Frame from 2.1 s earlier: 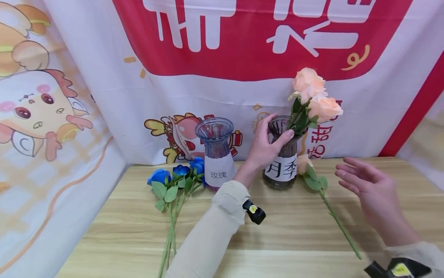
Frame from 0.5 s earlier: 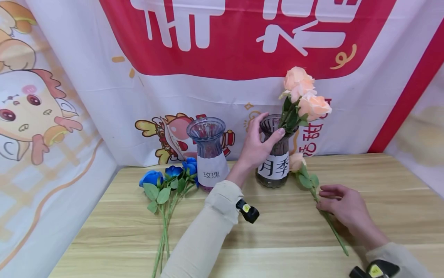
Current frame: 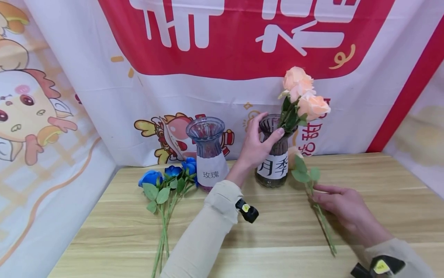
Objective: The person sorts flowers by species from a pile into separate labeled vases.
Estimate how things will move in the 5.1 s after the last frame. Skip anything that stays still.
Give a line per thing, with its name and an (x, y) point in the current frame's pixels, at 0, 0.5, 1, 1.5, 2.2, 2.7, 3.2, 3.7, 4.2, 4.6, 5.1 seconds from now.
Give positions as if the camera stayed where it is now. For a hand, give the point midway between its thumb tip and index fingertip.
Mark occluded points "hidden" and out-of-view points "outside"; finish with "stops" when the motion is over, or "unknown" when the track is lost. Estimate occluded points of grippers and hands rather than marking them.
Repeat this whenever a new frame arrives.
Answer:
peach rose: (308, 185) (325, 169) (352, 151) (368, 130) (368, 127) (378, 124) (366, 117) (343, 109) (327, 107) (324, 102) (316, 108)
right hand: (310, 189) (315, 176) (330, 156) (342, 129) (347, 124) (354, 123) (335, 119) (307, 117) (296, 120) stops

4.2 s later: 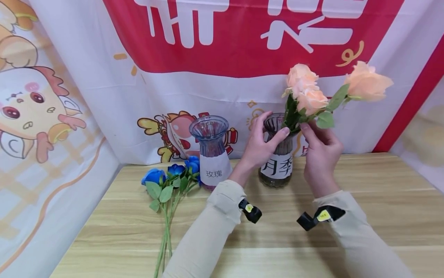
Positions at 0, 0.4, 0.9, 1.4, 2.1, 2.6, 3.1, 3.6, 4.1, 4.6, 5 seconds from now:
peach rose: (334, 106) (332, 100) (322, 106) (320, 110) (317, 113) stops
left hand: (275, 120) (275, 120) (275, 120) (275, 120) (274, 120) (261, 131) (187, 163) (157, 185) (156, 198) (159, 207) (159, 206)
right hand: (302, 119) (301, 117) (300, 120) (300, 130) (300, 140) (297, 143) (266, 141) (239, 132) (225, 142) (223, 145) unknown

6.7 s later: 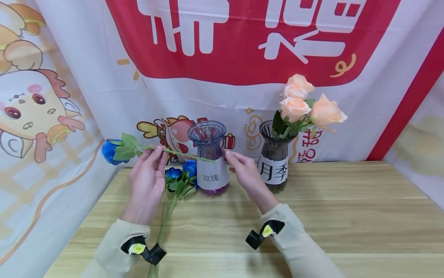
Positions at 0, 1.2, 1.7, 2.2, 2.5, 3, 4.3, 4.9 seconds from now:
blue rose: (141, 148) (133, 117) (139, 108) (160, 105) (174, 113) (185, 120) stops
left hand: (156, 145) (151, 117) (157, 111) (177, 115) (186, 119) (191, 133) (164, 200) (168, 205)

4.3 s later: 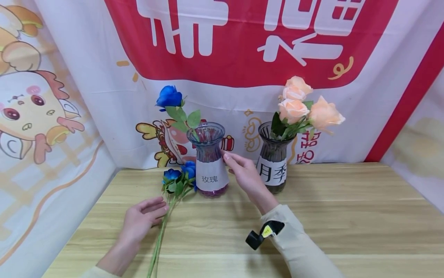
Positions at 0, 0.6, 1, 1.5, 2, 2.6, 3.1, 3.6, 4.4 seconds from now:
blue rose: (171, 192) (172, 193) (172, 193) (171, 190) (162, 182) (155, 161) (135, 143) (123, 131) (121, 122)
left hand: (163, 202) (167, 206) (169, 207) (167, 205) (162, 188) (161, 169) (145, 147) (131, 131) (136, 122)

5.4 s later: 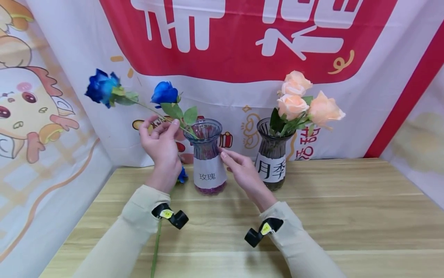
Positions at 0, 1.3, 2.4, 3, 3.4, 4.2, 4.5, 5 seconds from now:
blue rose: (140, 104) (172, 114) (179, 120) stops
blue rose: (181, 177) (181, 177) (181, 177) (181, 177) (163, 199) (162, 186) (157, 172) (156, 166)
left hand: (163, 117) (177, 121) (158, 192) (161, 205) (162, 208) (160, 191) (160, 179) (158, 168)

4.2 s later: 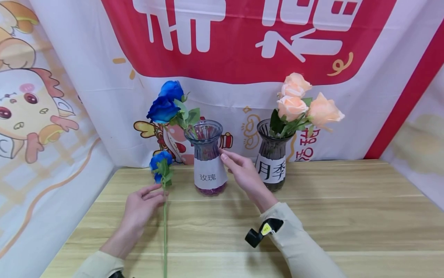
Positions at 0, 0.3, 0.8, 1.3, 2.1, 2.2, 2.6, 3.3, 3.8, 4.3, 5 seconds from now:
blue rose: (164, 184) (160, 171) (158, 165) (158, 161) (141, 143) (140, 140) (131, 130) (112, 114) (126, 106) (153, 103) hidden
left hand: (161, 191) (161, 179) (159, 168) (158, 161) (148, 145) (147, 142) (139, 131) (130, 117) (148, 116) (174, 124) unknown

